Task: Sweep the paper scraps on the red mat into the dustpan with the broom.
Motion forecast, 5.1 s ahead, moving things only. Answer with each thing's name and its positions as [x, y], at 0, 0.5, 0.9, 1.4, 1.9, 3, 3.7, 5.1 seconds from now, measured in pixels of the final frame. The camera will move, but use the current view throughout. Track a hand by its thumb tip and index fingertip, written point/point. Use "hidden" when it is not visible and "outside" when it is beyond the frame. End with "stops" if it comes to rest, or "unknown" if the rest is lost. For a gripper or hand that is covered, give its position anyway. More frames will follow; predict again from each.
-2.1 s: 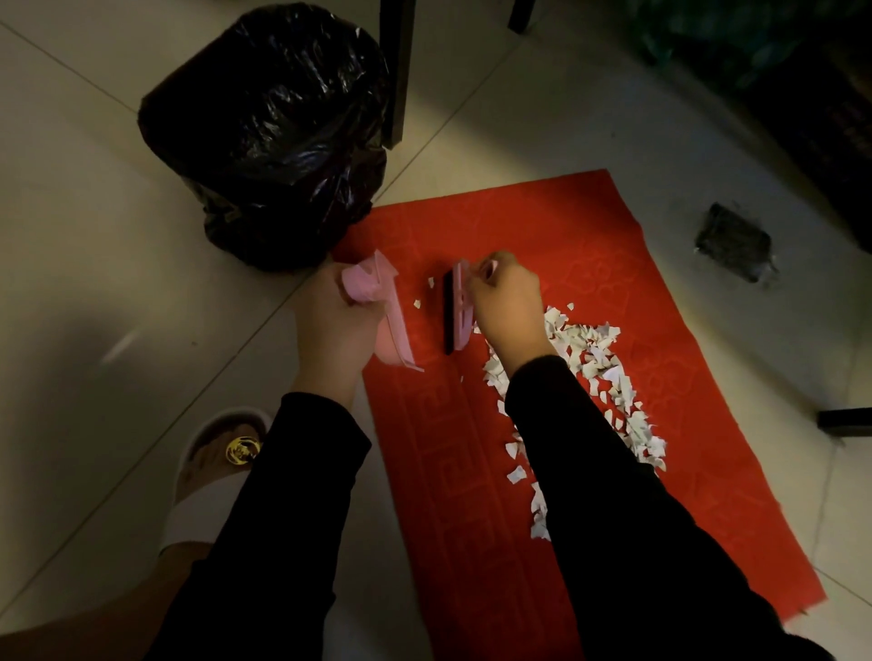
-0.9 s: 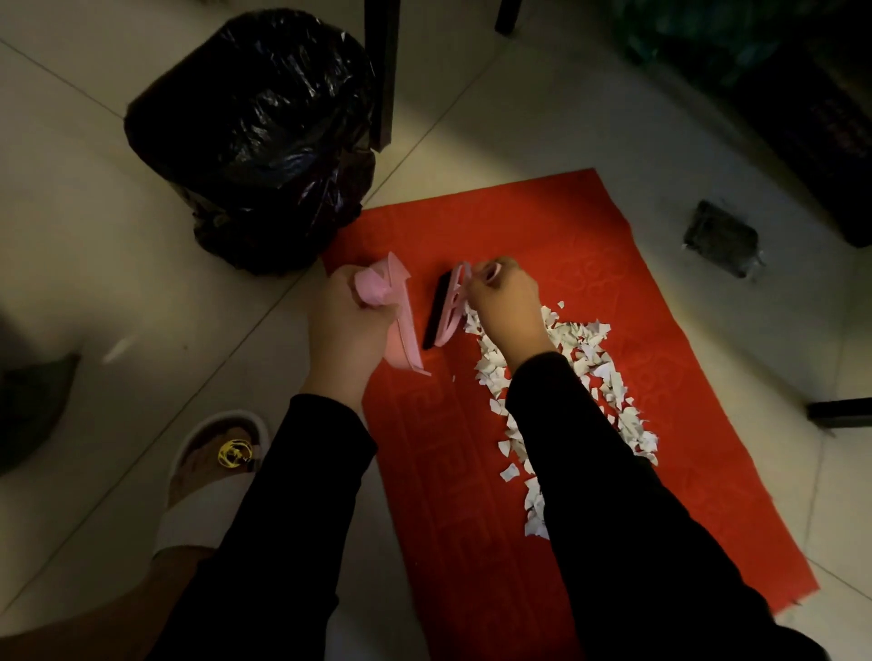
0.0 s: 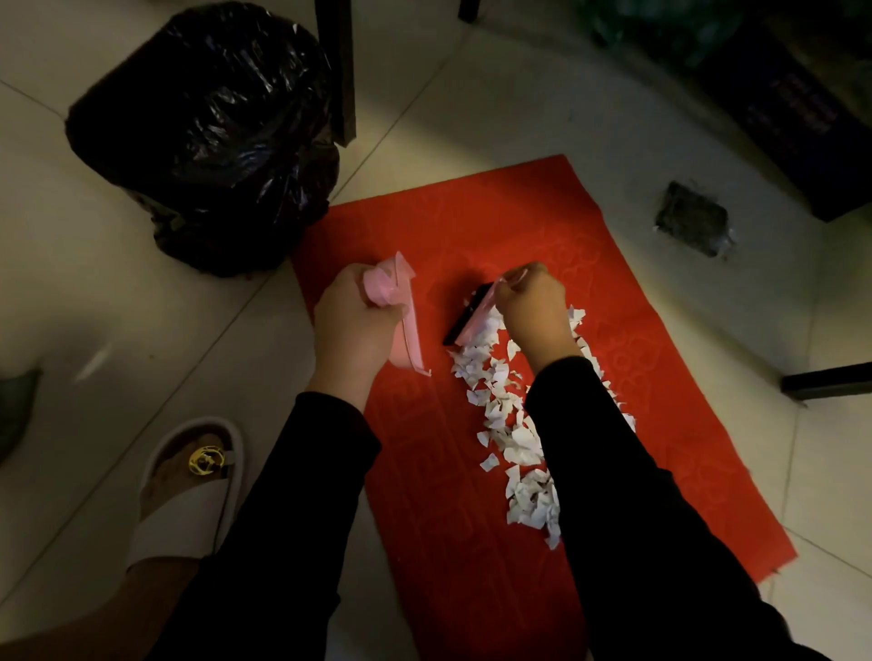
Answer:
pink dustpan: [402, 311] [442, 308] [493, 316] [489, 317] [444, 320] [438, 372] [468, 382] [472, 305]
pink hand brush with black bristles: [473, 313] [526, 328] [534, 333] [554, 338] [461, 359] [458, 395] [552, 397] [513, 308]
pile of white paper scraps: [511, 409] [539, 423] [563, 431] [576, 432] [583, 407] [587, 426] [581, 464] [542, 414]
left hand: [400, 304]/[389, 277] [441, 303]/[427, 270] [488, 309]/[475, 271] [485, 302]/[486, 271] [449, 312]/[453, 291] [439, 345]/[443, 326] [479, 359]/[477, 317] [468, 305]/[473, 279]
right hand: [507, 282]/[511, 277] [555, 292]/[547, 289] [575, 309]/[564, 302] [603, 312]/[593, 309] [492, 340]/[486, 340] [491, 362]/[487, 360] [578, 359]/[579, 347] [538, 303]/[548, 299]

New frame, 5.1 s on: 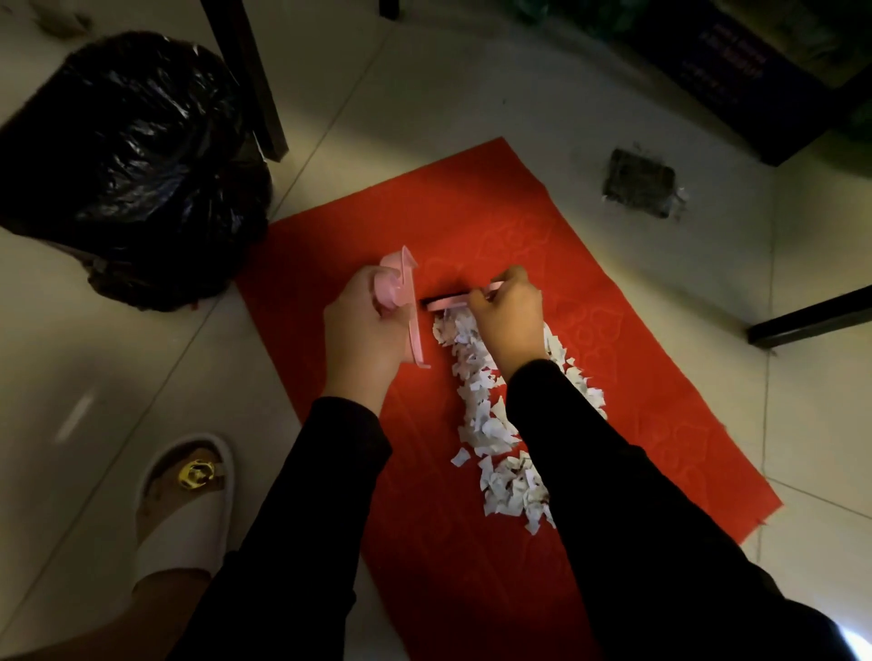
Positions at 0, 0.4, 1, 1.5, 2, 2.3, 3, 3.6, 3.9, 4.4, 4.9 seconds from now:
pink dustpan: [405, 304] [403, 325] [392, 318] [382, 315] [382, 325] [378, 328] [383, 339] [379, 336] [383, 350] [394, 362] [389, 358]
pink hand brush with black bristles: [458, 300] [480, 334] [446, 287] [433, 288] [439, 304] [458, 321] [446, 317] [458, 323] [438, 343] [469, 348] [459, 335]
pile of white paper scraps: [497, 402] [507, 420] [496, 412] [492, 411] [493, 416] [498, 418] [496, 420] [501, 418] stops
left hand: [401, 304]/[401, 277] [399, 314]/[397, 291] [384, 299]/[382, 280] [376, 294]/[372, 275] [379, 302]/[373, 279] [372, 304]/[368, 282] [382, 312]/[375, 288] [375, 309]/[369, 287] [383, 320]/[376, 292] [396, 334]/[390, 304] [391, 333]/[385, 297]
right hand: [480, 291]/[491, 285] [511, 312]/[521, 307] [468, 287]/[476, 280] [458, 272]/[473, 265] [469, 282]/[482, 274] [487, 298]/[497, 291] [475, 298]/[487, 291] [485, 299]/[499, 289] [463, 324]/[473, 310] [497, 316]/[505, 303] [492, 314]/[500, 306]

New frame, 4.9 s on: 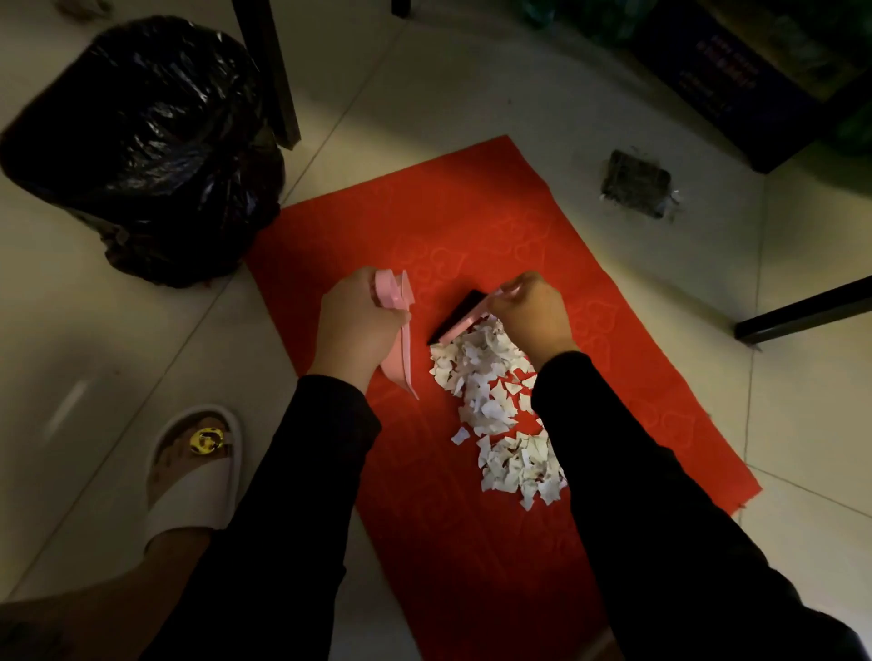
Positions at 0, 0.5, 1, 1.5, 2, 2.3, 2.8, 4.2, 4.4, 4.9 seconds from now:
pink dustpan: [399, 333] [395, 359] [434, 330] [499, 324] [518, 286] [512, 282] [504, 312] stops
pink hand brush with black bristles: [463, 318] [456, 352] [500, 329] [532, 323] [553, 260] [546, 268] [544, 324] [536, 288] [539, 309] [541, 316]
pile of white paper scraps: [501, 406] [505, 405] [520, 404] [520, 404] [520, 404] [524, 400] [520, 407] stops
left hand: [401, 309]/[397, 276] [399, 334]/[397, 300] [444, 305]/[434, 268] [503, 300]/[487, 268] [515, 282]/[501, 255] [509, 277]/[495, 251] [499, 287]/[485, 260] [494, 288]/[476, 257] stops
right hand: [495, 298]/[503, 291] [482, 330]/[488, 320] [523, 289]/[548, 282] [593, 261]/[587, 292] [592, 276]/[577, 270] [575, 279]/[563, 267] [575, 300]/[566, 310] [569, 287]/[556, 283] [575, 300]/[560, 296] [580, 311]/[560, 307]

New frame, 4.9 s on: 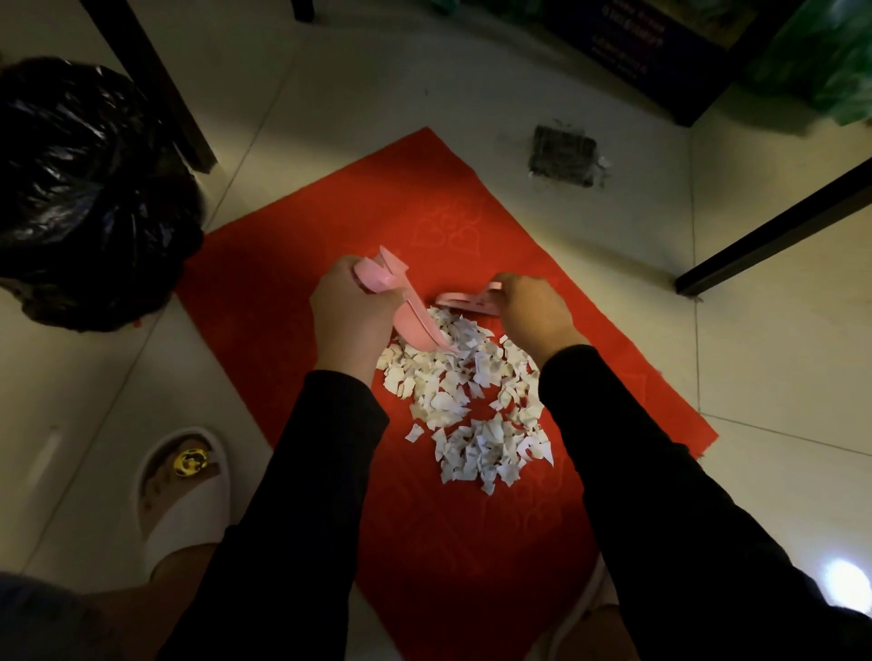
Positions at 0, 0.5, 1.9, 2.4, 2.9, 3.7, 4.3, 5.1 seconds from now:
pink dustpan: [410, 304] [441, 321] [496, 377] [499, 389] [500, 390] [488, 390] [485, 399] [483, 438]
pink hand brush with black bristles: [469, 303] [510, 301] [541, 336] [562, 364] [540, 367] [527, 347] [530, 362] [521, 364]
pile of white paper scraps: [469, 399] [478, 402] [494, 426] [491, 415] [492, 426] [482, 421] [486, 411] [481, 393]
left hand: [400, 288]/[381, 259] [432, 303]/[417, 272] [496, 375]/[483, 353] [496, 387]/[494, 360] [501, 388]/[488, 360] [488, 384]/[477, 357] [487, 391]/[478, 373] [485, 431]/[472, 401]
right hand: [504, 292]/[487, 291] [544, 303]/[525, 295] [611, 314]/[589, 320] [580, 359]/[582, 377] [582, 333]/[572, 350] [554, 352]/[544, 342] [563, 359]/[550, 357] [563, 333]/[561, 351]

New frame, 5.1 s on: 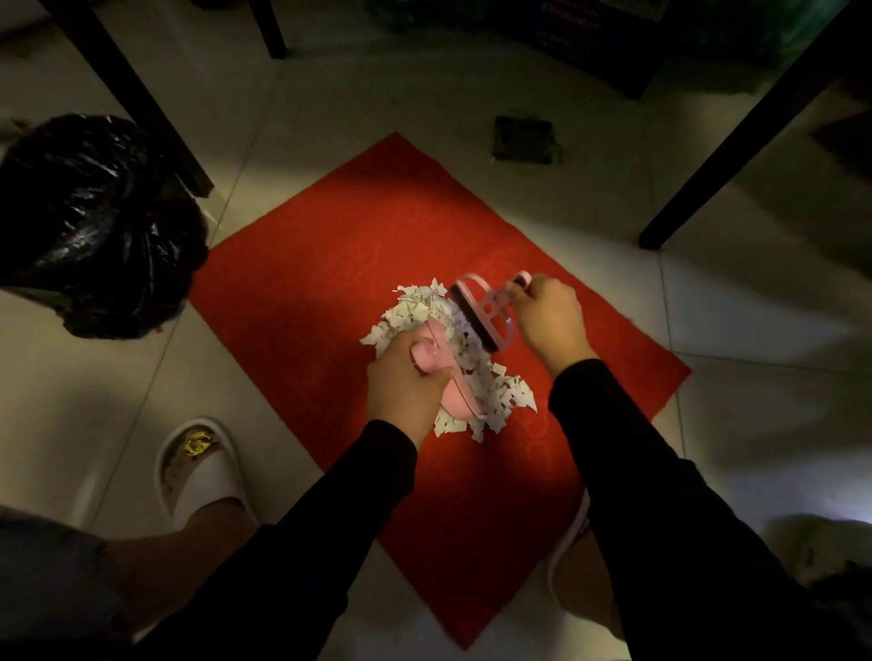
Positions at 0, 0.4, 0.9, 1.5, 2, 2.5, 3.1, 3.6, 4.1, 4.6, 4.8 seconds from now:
pink dustpan: [448, 371] [447, 383] [442, 390] [441, 395] [445, 408] [438, 410] [433, 408] [431, 409] [421, 402] [412, 406] [408, 417]
pink hand brush with black bristles: [482, 312] [512, 332] [529, 340] [491, 343] [519, 361] [502, 369] [525, 382] [521, 379] [491, 332] [487, 358] [499, 400]
pile of white paper scraps: [461, 352] [452, 349] [449, 349] [444, 350] [442, 350] [437, 349] stops
left hand: [449, 365]/[436, 341] [445, 379]/[431, 361] [439, 380]/[420, 355] [441, 385]/[422, 358] [441, 394]/[426, 376] [435, 398]/[417, 378] [430, 395]/[412, 382] [427, 393]/[411, 381] [419, 387]/[403, 374] [405, 392]/[389, 383] [403, 401]/[388, 391]
right hand: [512, 278]/[516, 297] [534, 287]/[528, 295] [528, 317]/[527, 329] [520, 324]/[505, 332] [538, 336]/[530, 333] [510, 344]/[508, 347] [527, 355]/[525, 353] [529, 347]/[526, 348] [515, 331]/[512, 329] [508, 338]/[507, 325] [505, 369]/[508, 369]

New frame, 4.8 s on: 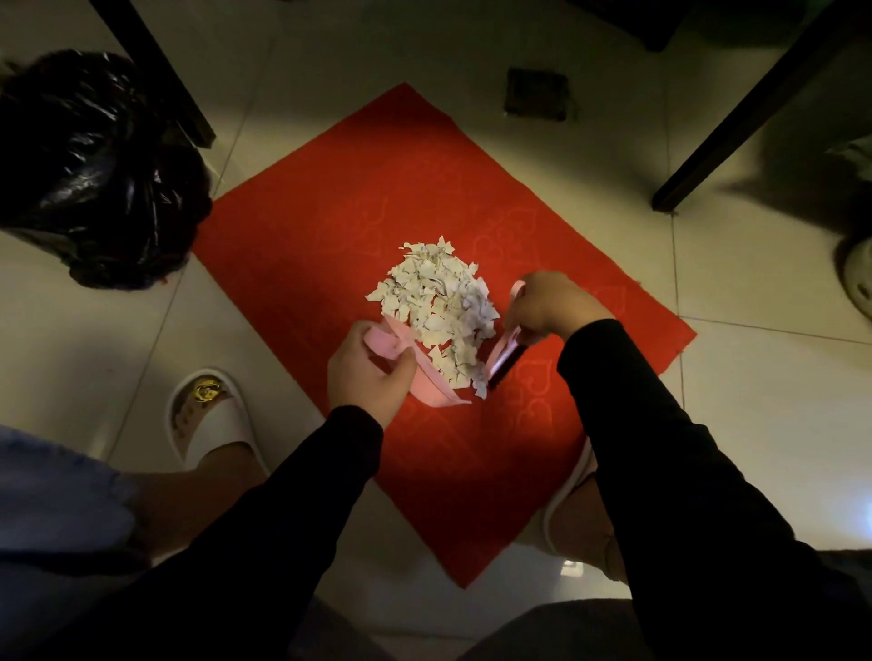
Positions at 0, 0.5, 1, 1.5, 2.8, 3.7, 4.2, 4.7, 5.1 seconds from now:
pink dustpan: [416, 364] [415, 368] [410, 376] [405, 380] [370, 372] [361, 356] [358, 343] [348, 329] [348, 327]
pink hand brush with black bristles: [505, 352] [471, 324] [471, 347] [458, 323] [419, 334] [423, 307] [416, 298] [393, 309] [386, 309]
pile of white paper scraps: [440, 303] [431, 295] [431, 292] [427, 289] [418, 279] [414, 272] [416, 272] [436, 271] [436, 271]
left hand: [410, 348]/[397, 338] [407, 348]/[393, 337] [401, 351]/[387, 346] [398, 353]/[383, 345] [364, 350]/[350, 342] [356, 341]/[340, 334] [350, 330]/[334, 324] [339, 325]/[321, 314] [338, 327]/[322, 315]
right hand: [512, 322]/[516, 321] [493, 310]/[493, 310] [477, 309]/[495, 317] [470, 301]/[477, 308] [431, 306]/[431, 313] [437, 282]/[442, 290] [426, 259]/[433, 271] [396, 266]/[406, 284] [399, 263]/[402, 290]

